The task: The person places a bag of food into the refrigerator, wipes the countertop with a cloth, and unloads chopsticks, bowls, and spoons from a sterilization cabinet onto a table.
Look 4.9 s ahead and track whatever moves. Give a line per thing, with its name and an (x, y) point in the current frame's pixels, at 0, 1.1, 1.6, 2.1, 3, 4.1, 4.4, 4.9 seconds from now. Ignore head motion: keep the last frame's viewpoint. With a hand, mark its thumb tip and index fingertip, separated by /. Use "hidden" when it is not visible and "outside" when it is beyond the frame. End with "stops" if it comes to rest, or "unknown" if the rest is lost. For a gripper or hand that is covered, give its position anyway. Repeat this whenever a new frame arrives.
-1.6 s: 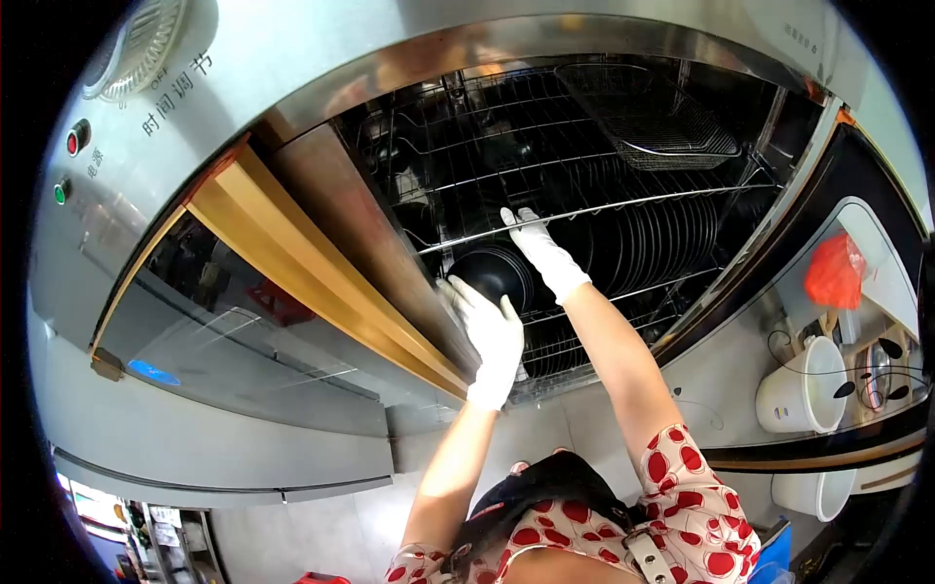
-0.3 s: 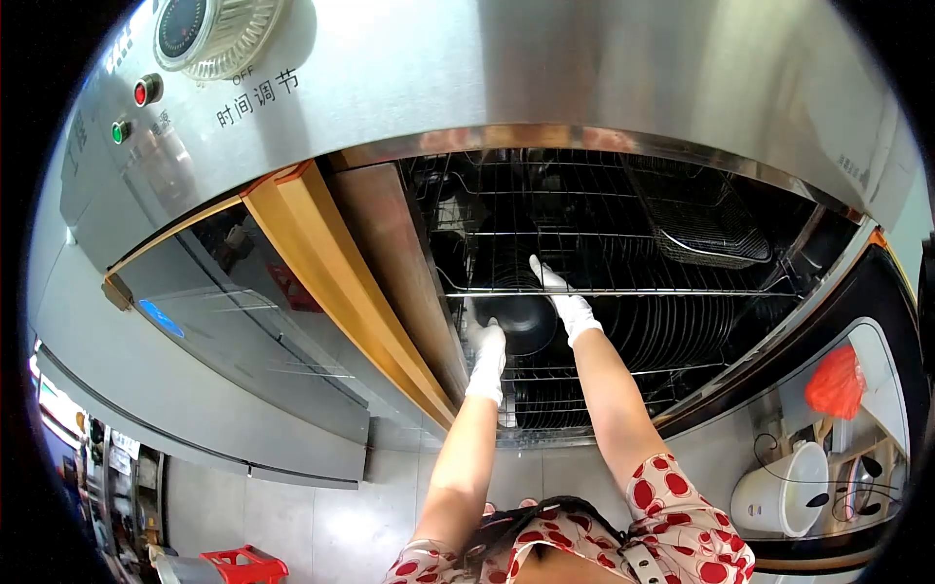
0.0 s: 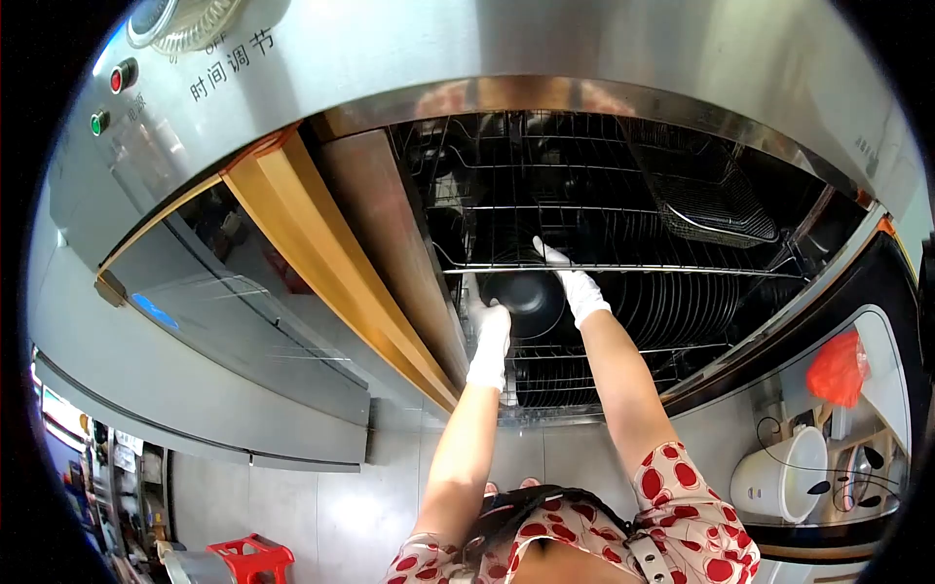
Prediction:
stack of black bowls: (523, 299) (524, 299) (520, 295) (507, 300) (479, 348) outside outside outside
stack of black bowls: hidden (509, 243) (506, 239) (478, 260) (414, 333) outside outside outside
left hand: (493, 305)/(469, 271) (487, 307)/(468, 282) (491, 300)/(474, 303) (472, 314)/(447, 298) (446, 395)/(405, 369) outside outside outside
right hand: (552, 239)/(530, 248) (508, 185)/(517, 186) (527, 195)/(520, 195) (506, 206)/(497, 212) (431, 307)/(414, 329) outside outside outside

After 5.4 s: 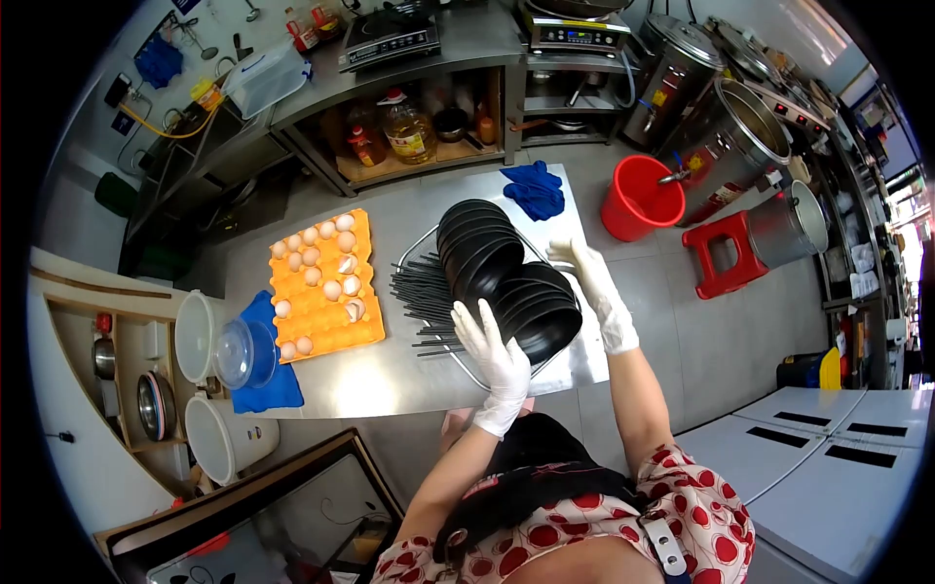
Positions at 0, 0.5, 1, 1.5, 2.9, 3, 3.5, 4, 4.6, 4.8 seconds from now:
stack of black bowls: (535, 312) (552, 324) (549, 328) (538, 317) (512, 295) (512, 295) (512, 295) hidden hidden hidden
bundle of black chopsticks: (425, 299) (425, 299) (425, 299) (430, 296) (445, 326) (445, 326) hidden hidden hidden hidden
left hand: (508, 336)/(478, 299) (521, 333)/(500, 301) (505, 384)/(484, 358) (463, 333)/(453, 308) (492, 392)/(477, 345) (483, 391)/(472, 347) (568, 506)/(595, 472) outside outside outside
right hand: (571, 240)/(553, 246) (601, 286)/(572, 271) (578, 315)/(582, 284) (580, 323)/(580, 295) (584, 351)/(607, 331) (583, 360)/(603, 344) (617, 507)/(625, 498) outside outside outside

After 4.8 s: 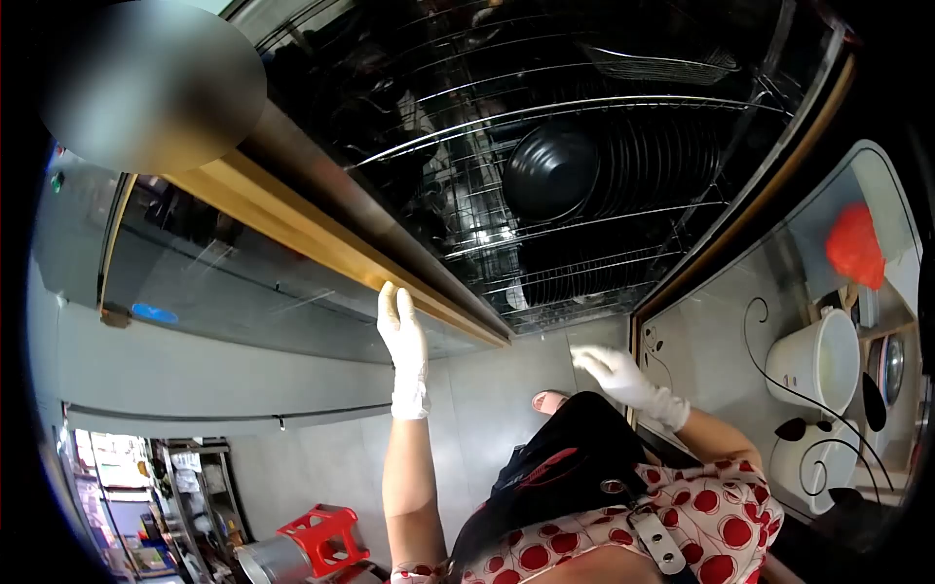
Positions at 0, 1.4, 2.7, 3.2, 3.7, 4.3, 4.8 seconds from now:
gold-trimmed glass cabinet door: (278, 270) (239, 452) (234, 426) stops
small black bowl: hidden (397, 245) (422, 238) (417, 244) (427, 265) (431, 276) (426, 277)
left hand: (403, 291)/(393, 281) (321, 577)/(314, 559) (375, 535)/(379, 533) (385, 522)/(389, 517) (400, 520)/(407, 513) (412, 511)/(422, 502) (408, 480)/(417, 473)
right hand: (584, 363)/(577, 352) (418, 284)/(419, 290) (430, 219)/(429, 225) (431, 231)/(429, 233) (438, 254)/(452, 257) (439, 264)/(458, 271) (464, 314)/(466, 316)

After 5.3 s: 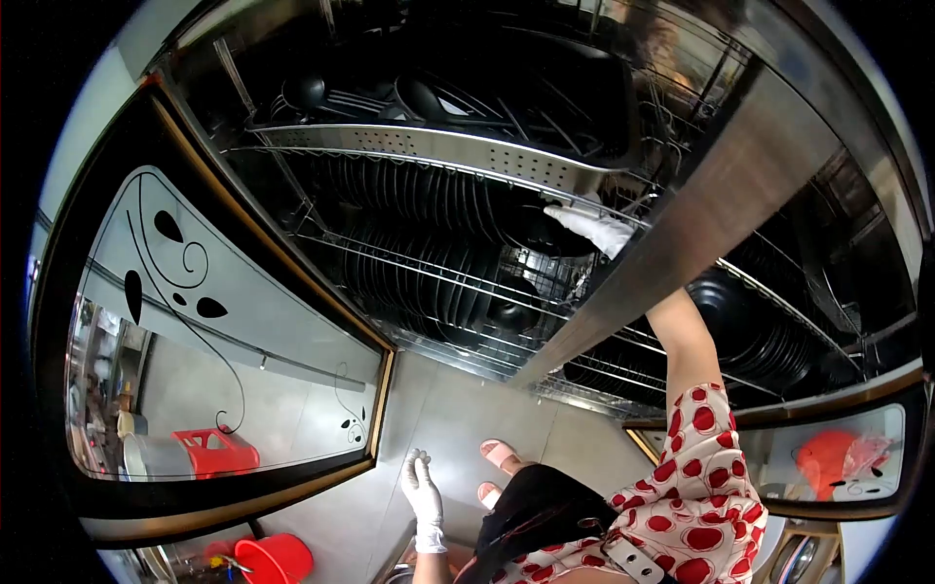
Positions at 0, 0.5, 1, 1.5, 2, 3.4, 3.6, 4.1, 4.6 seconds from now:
bunch of black spoons: hidden hidden hidden hidden hidden (550, 233) (534, 254) (453, 396) outside
gold-trimmed glass cabinet door: (212, 343) (212, 343) (212, 343) (212, 343) (212, 343) (212, 343) (212, 343) (212, 343) (202, 391)
left hand: (418, 460)/(417, 452) (425, 465)/(427, 459) (553, 230)/(534, 215) (549, 205)/(541, 192) (566, 201)/(556, 191) (566, 208)/(563, 204) (557, 237)/(553, 229) (472, 431)/(457, 381) outside/(389, 581)
right hand: (613, 248)/(613, 249) (663, 278)/(661, 277) (654, 270)/(653, 267) (679, 284)/(677, 279) (641, 241)/(638, 238) (615, 200)/(600, 199) (661, 242)/(647, 236) (611, 354)/(596, 347) (326, 545)/(302, 536)

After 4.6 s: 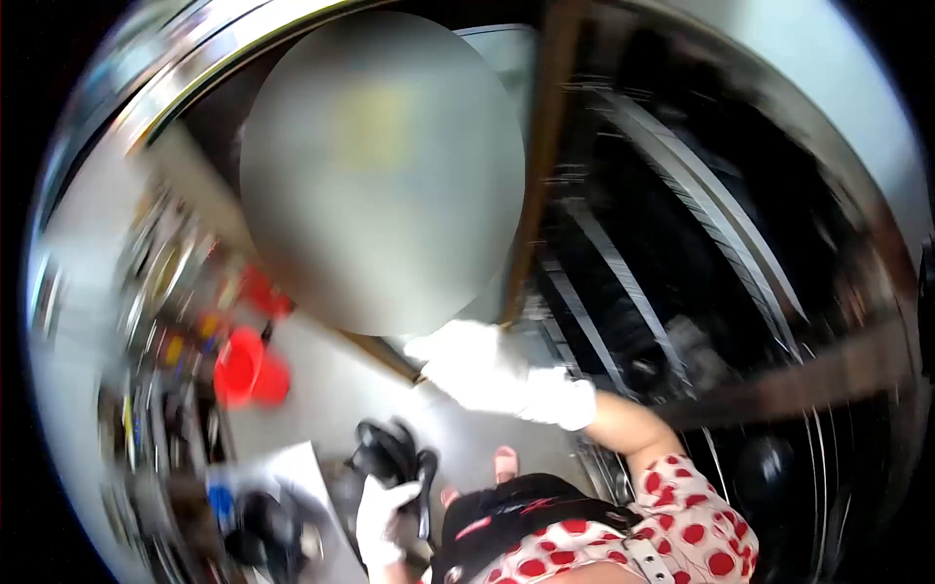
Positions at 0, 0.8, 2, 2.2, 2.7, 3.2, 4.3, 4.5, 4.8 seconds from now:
bunch of black spoons: (394, 461) outside outside hidden outside hidden outside outside outside
gold-trimmed glass cabinet door: (387, 204) (423, 300) hidden hidden hidden (492, 578) stops
left hand: (431, 496)/(410, 452) outside outside unknown
right hand: (446, 377)/(433, 354) (318, 330)/(318, 312) (373, 470)/(369, 457) (310, 483)/(309, 470) unknown

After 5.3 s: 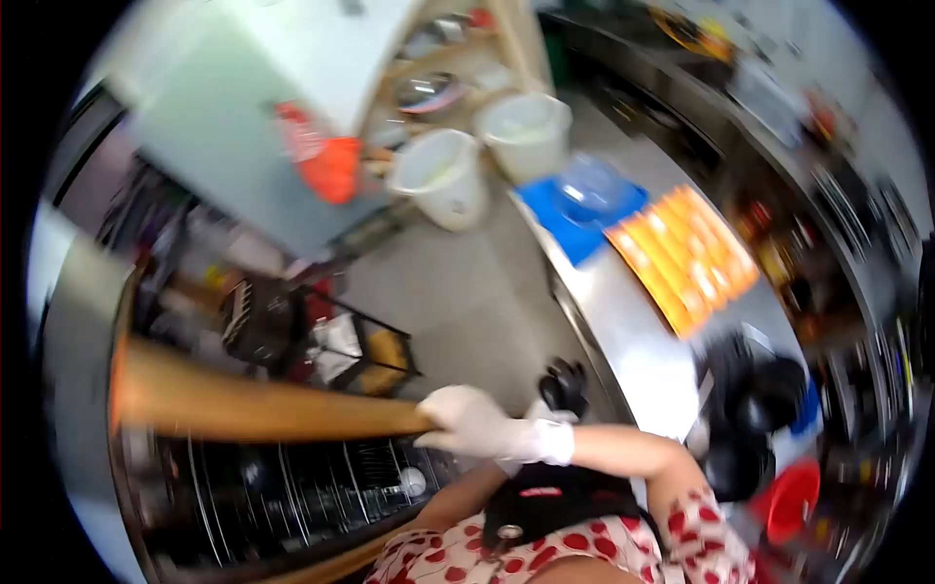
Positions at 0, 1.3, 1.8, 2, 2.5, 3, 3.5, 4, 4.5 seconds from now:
stack of black bowls: (739, 467) (739, 467) (691, 479) (686, 476) (689, 476) (690, 476) (694, 477) (681, 479) (600, 468)
stack of black bowls: (770, 394) (770, 394) (745, 432) (742, 435) (749, 439) (749, 440) (749, 440) (741, 454) (684, 460)
bundle of black chopsticks: (726, 372) (726, 372) (723, 390) (724, 391) (726, 392) (725, 392) (724, 392) (719, 401) (668, 398)
metal mesh tray: (735, 406) (708, 406) (691, 426) (689, 427) (694, 433) (694, 434) (694, 435) (688, 445) (643, 442)
bunch of black spoons: (564, 388) (660, 484) (615, 483) (597, 489) (595, 478) (609, 461) (620, 457) (608, 455) (537, 434)
gold-trimmed glass cabinet door: (278, 401) (300, 448) stops
left hand: (575, 417)/(577, 399) (676, 505)/(670, 479) (638, 495)/(632, 477) (622, 502)/(619, 487) (611, 485)/(619, 477) (635, 471)/(638, 461) (644, 469)/(645, 460) (633, 468)/(633, 458) (565, 454)/(562, 432)
right hand: (422, 441)/(429, 415) (790, 366)/(786, 363) (784, 422)/(781, 421) (782, 427)/(778, 425) (783, 402)/(775, 401) (768, 410)/(761, 406) (770, 404)/(763, 404) (763, 416)/(753, 418) (722, 423)/(714, 422)

